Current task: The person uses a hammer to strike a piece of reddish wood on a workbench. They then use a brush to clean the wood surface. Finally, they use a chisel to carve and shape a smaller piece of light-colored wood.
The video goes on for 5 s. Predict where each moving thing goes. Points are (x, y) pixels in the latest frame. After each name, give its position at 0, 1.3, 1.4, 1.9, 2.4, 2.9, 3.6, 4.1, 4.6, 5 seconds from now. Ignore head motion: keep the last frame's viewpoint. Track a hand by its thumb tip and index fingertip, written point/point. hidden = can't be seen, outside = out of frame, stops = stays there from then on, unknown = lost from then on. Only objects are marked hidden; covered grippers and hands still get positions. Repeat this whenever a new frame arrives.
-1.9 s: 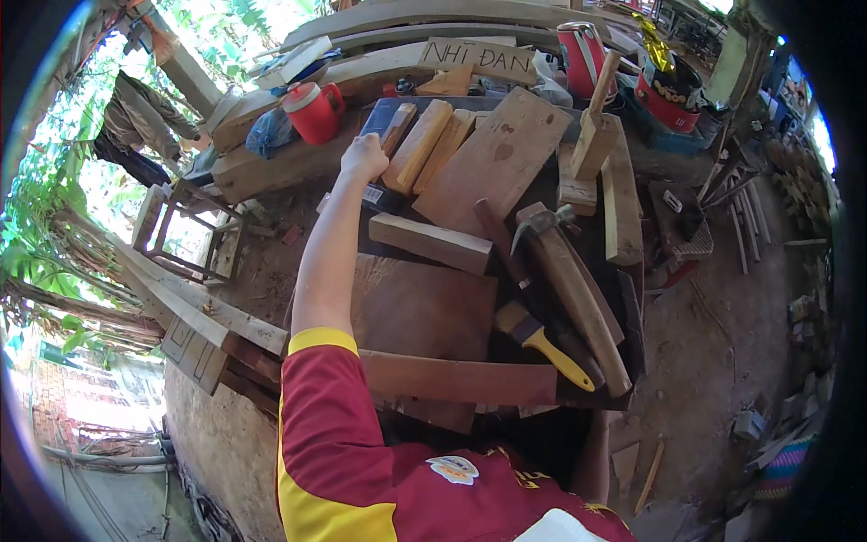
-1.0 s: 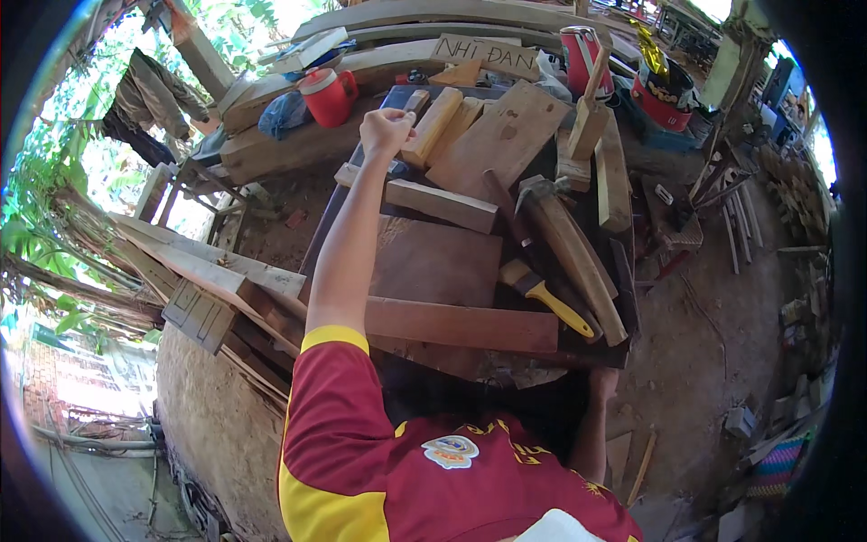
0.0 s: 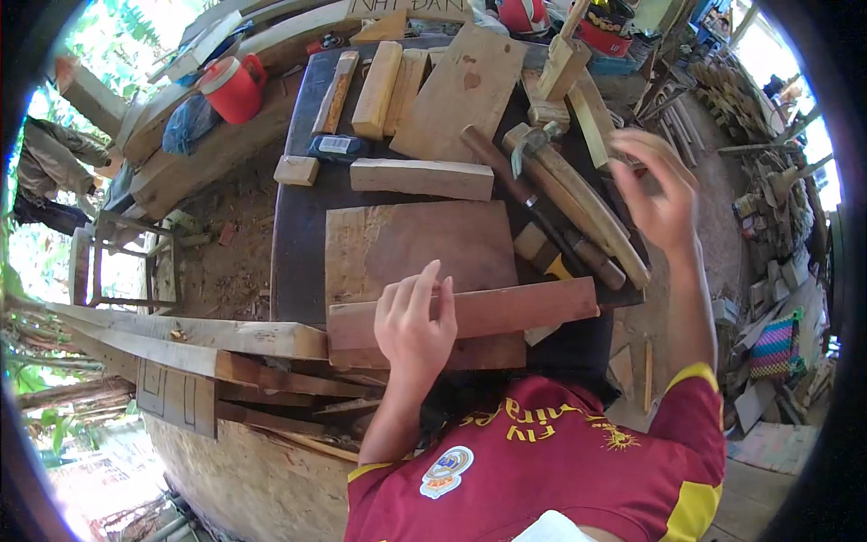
yellow wood block with drawn outline: (408, 91) (414, 98) (407, 80) (432, 34) (578, 185) (506, 240) (511, 256) (484, 244) (515, 269) (578, 216)
left hand: (443, 282)/(436, 265) (456, 285)/(442, 270) (456, 284)/(443, 270) (449, 279)/(438, 269) (488, 297)/(464, 264) (487, 290)/(523, 273) (511, 309)/(513, 297) (532, 329)/(470, 266) (526, 366)/(528, 333) (461, 320)/(458, 271)
right hand: (623, 164)/(623, 141) (394, 74)/(416, 67) (387, 59)/(417, 51) (412, 21)/(425, 15) (579, 141)/(565, 130) (607, 210)/(567, 191) (574, 235)/(559, 213) (558, 269)/(545, 253) (556, 320)/(552, 255) (607, 284)/(616, 215)

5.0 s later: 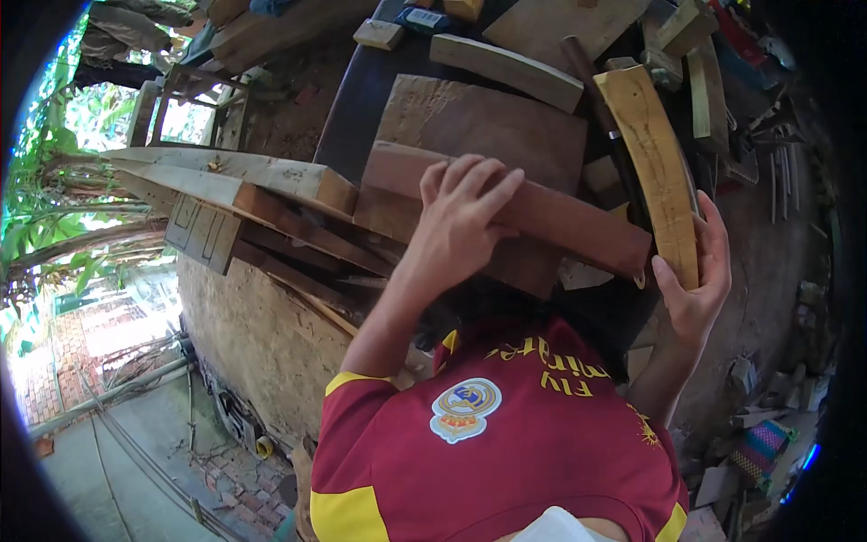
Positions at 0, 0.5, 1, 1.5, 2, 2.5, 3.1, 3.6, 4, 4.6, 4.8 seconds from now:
yellow wood block with drawn outline: (660, 169) (564, 242) (446, 211) (458, 207) (455, 204) (455, 204) (454, 196) (452, 205) stops
long reddish wood plank: (515, 206) (497, 115) (497, 115) (497, 115) (497, 115) (497, 115) (497, 115) (497, 115) (497, 115) (463, 153) (452, 161)
narrow chisel with dark brown handle: (606, 119) (606, 119) (606, 119) (606, 119) (606, 119) (608, 125) (613, 151) (624, 172) (629, 183) (638, 198) (637, 203)
paintbrush with yellow handle: (614, 210) (614, 210) (614, 210) (614, 210) (614, 210) (614, 210) (613, 234) (633, 269) stops
left hand: (501, 226)/(515, 172) (391, 172)/(370, 147) (521, 254)/(519, 210) (510, 232)/(496, 187) (519, 236)/(510, 190) (522, 232)/(515, 187) (527, 222)/(520, 174) (547, 231)/(550, 178) (575, 240)/(599, 181) (582, 207)/(582, 146) (580, 210)/(572, 147)
right hand: (663, 259)/(699, 194) (608, 306)/(610, 244) (614, 224)/(624, 194) (686, 271)/(695, 270) (613, 183)/(622, 157) (620, 167)/(625, 145) (614, 201)/(627, 190) (622, 223)/(634, 220) (630, 229)/(641, 234) (645, 242)/(657, 256) (648, 249)/(660, 265)

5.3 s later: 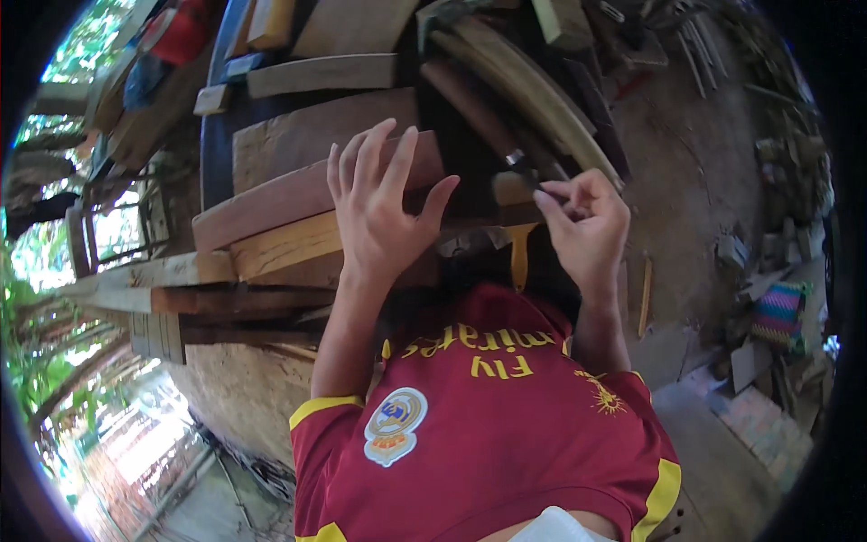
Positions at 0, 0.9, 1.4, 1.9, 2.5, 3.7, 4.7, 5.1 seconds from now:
yellow wood block with drawn outline: (309, 240) (309, 240) (309, 240) (309, 240) (309, 240) (309, 240) (336, 235) (339, 227)
narrow chisel with dark brown handle: (508, 150) (523, 160) (532, 224) (487, 271) (541, 235) (536, 259) (479, 342) (490, 349)
left hand: (452, 184)/(425, 138) (501, 204)/(486, 151) (625, 245)/(585, 188) (588, 289)/(577, 244) (638, 281)/(632, 217) (638, 304)/(638, 244) (546, 366)/(556, 323) (562, 378)/(566, 338)
right hand: (543, 192)/(568, 205) (555, 215)/(591, 230) (551, 251)/(591, 250) (621, 164)/(641, 163) (577, 159)/(596, 132) (550, 179)/(552, 147) (423, 253)/(434, 219) (399, 283)/(430, 255)

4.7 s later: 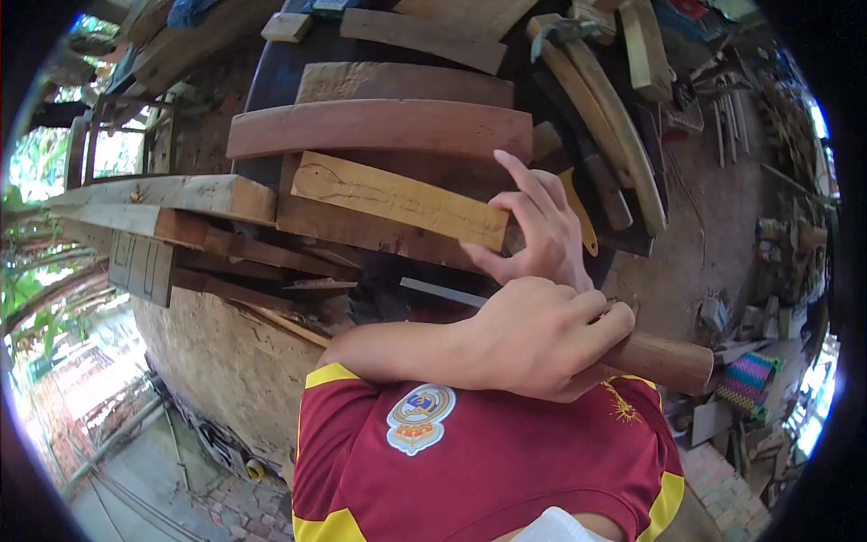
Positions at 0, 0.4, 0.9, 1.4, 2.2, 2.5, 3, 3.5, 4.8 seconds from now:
yellow wood block with drawn outline: (400, 199) (403, 192) (379, 198) (378, 189) (599, 268) (623, 250) (526, 186) (455, 171) (338, 173)
long reddish wood plank: (381, 127) (381, 127) (381, 127) (381, 127) (392, 96) (362, 146) (299, 148) (309, 132) (298, 155)
narrow chisel with dark brown handle: (562, 332) (564, 342) (531, 349) (462, 281) (443, 161) (397, 221) (284, 275) (285, 265) (535, 287)
left hand: (588, 369)/(614, 329) (597, 383)/(614, 345) (571, 389)/(591, 348) (539, 296)/(510, 256) (511, 142)/(474, 104) (456, 196)/(428, 169) (318, 243)/(281, 232) (317, 238)/(275, 233) (530, 301)/(551, 272)
right hand: (479, 241)/(502, 210) (448, 266)/(489, 245) (417, 277)/(430, 211) (433, 259)/(431, 203) (638, 335)/(639, 276) (656, 332)/(656, 265) (589, 265)/(585, 204) (493, 234)/(505, 191) (600, 313)/(605, 261)

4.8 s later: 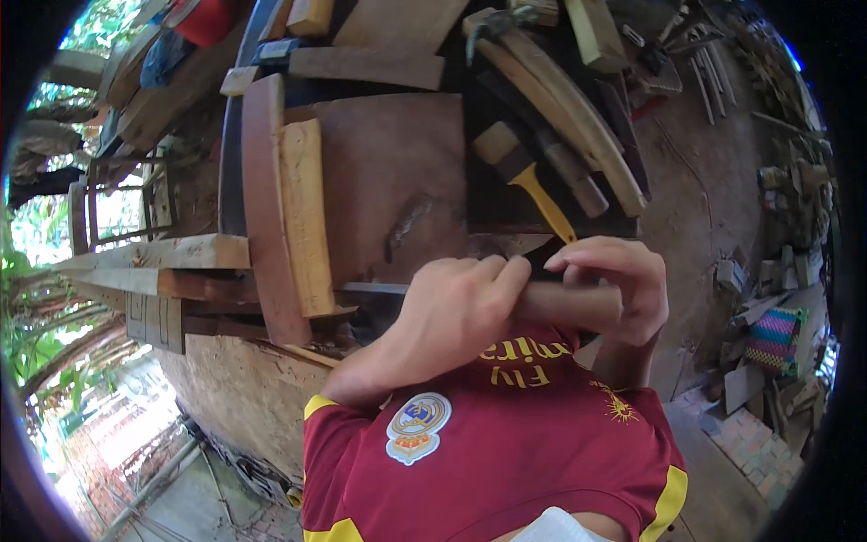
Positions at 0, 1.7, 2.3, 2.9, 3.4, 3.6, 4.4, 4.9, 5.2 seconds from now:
yellow wood block with drawn outline: (306, 217) (306, 217) (306, 217) (306, 217) (306, 217) (306, 217) (293, 185) (280, 192) (280, 192)
long reddish wood plank: (267, 210) (267, 210) (267, 210) (267, 210) (267, 210) (267, 210) (255, 194) (251, 206) (253, 206)
narrow chisel with dark brown handle: (488, 298) (633, 209) (553, 150) (535, 149) stops
wide chisel with pale worn handle: (554, 149) (531, 235) (468, 303) (420, 292) (391, 301) (370, 302) (438, 230) (383, 256) (372, 267)
left hand: (503, 307)/(516, 276) (569, 311)/(601, 288) (452, 462)/(459, 325) (549, 363)/(537, 300) (525, 383)/(522, 327) (503, 388)/(490, 328) (319, 272)/(293, 241) (310, 278)/(284, 261) (326, 270)/(281, 246)
right hand: (573, 310)/(564, 258) (647, 274)/(669, 250) (574, 214)/(596, 195) (534, 207)/(532, 201) (425, 270)/(404, 236) (399, 299)/(369, 277) (417, 250)/(418, 205) (364, 272)/(358, 240) (354, 274)/(339, 248)

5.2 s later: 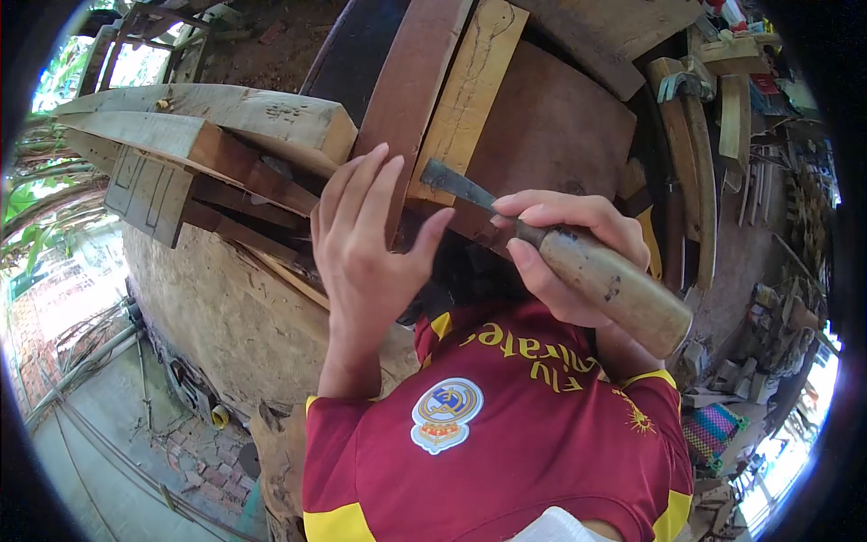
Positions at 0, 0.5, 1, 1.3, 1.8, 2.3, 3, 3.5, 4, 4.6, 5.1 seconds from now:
yellow wood block with drawn outline: (470, 100) (467, 100) (468, 96) (459, 92) (454, 90) (456, 88) (454, 88) (454, 87) (453, 89) (456, 103) (456, 103)
wide chisel with pale worn handle: (553, 245) (577, 232) (616, 176) (609, 171) (610, 160) (582, 222) (572, 227) (571, 250) (544, 277) (540, 272) (531, 250)
left hand: (432, 211)/(398, 159) (451, 205)/(395, 139) (436, 211)/(383, 147) (456, 204)/(408, 134) (459, 193)/(443, 127) (454, 199)/(444, 130) (456, 198)/(445, 131) (459, 199)/(445, 130) (461, 197)/(445, 129) (471, 223)/(468, 127) (561, 234)/(547, 123)
right hand: (515, 240)/(533, 209) (554, 229)/(570, 199) (595, 161)/(601, 147) (589, 157)/(594, 146) (588, 150)/(593, 140) (547, 212)/(552, 191) (539, 210)/(544, 193) (539, 229)/(551, 210) (508, 259)/(520, 241) (502, 250)/(509, 238) (491, 260)/(511, 220)

